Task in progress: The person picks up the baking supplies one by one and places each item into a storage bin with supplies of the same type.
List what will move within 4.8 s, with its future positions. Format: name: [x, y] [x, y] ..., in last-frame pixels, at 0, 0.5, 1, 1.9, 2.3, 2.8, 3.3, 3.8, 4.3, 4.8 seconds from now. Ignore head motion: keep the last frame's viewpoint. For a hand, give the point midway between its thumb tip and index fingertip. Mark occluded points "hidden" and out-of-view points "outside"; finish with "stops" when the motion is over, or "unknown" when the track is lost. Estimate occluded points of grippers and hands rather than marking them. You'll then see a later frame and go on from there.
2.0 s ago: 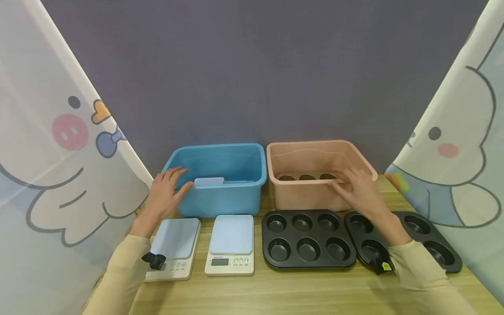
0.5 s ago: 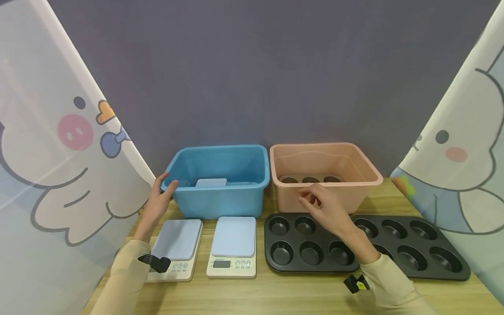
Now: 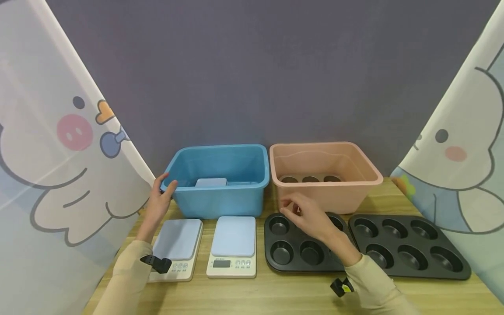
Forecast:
right hand: [280, 210] [267, 213] [257, 219] [248, 231] [248, 234] [245, 237] [246, 238] [245, 233] [243, 228] [239, 221]

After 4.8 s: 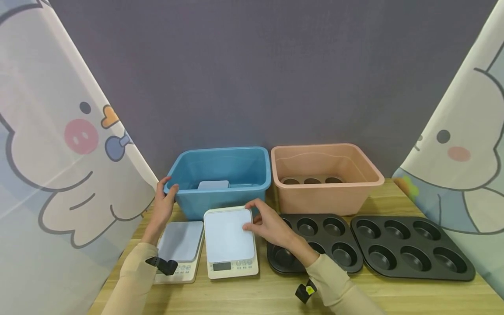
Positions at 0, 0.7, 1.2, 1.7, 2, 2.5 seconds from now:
white digital kitchen scale: [231, 242] [230, 215] [230, 199] [229, 186] [230, 179] [232, 166]
right hand: [242, 221] [244, 194] [245, 176] [245, 162] [246, 155] [249, 142]

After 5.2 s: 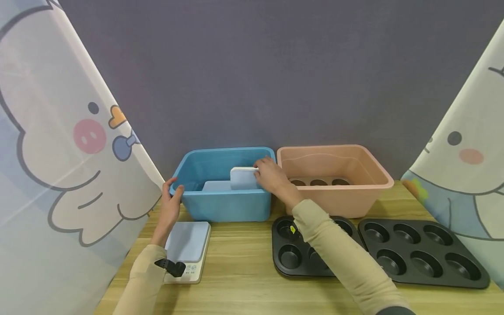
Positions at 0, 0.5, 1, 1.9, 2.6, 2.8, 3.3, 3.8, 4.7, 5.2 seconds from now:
white digital kitchen scale: [186, 251] [186, 251] [186, 251] [186, 251] [186, 251] [186, 251] [186, 251] [186, 251] [192, 254] [203, 256]
right hand: [253, 170] [251, 173] [236, 182] [215, 198] [208, 215] [208, 218] [208, 225] [199, 233] [206, 241] [218, 245]

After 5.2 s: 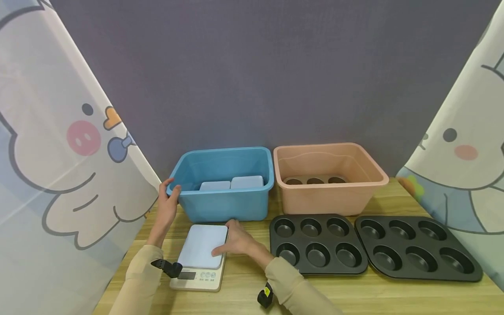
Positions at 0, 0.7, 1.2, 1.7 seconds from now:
white digital kitchen scale: [201, 256] [211, 253] [215, 250] [221, 245]
right hand: [216, 245] [226, 238] [228, 231] [231, 224]

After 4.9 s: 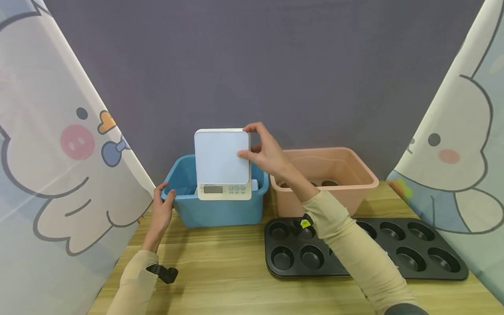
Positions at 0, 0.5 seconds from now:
white digital kitchen scale: [223, 164] [232, 154]
right hand: [239, 141] [247, 131]

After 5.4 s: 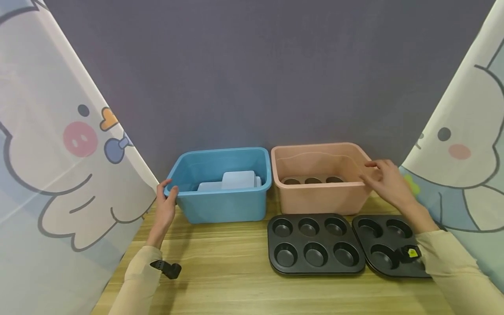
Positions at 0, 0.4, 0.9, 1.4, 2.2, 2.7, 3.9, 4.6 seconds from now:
left hand: [167, 185] [167, 184] [167, 182] [160, 188] [197, 207] [224, 214] [262, 225] [273, 229]
right hand: [369, 171] [376, 172] stops

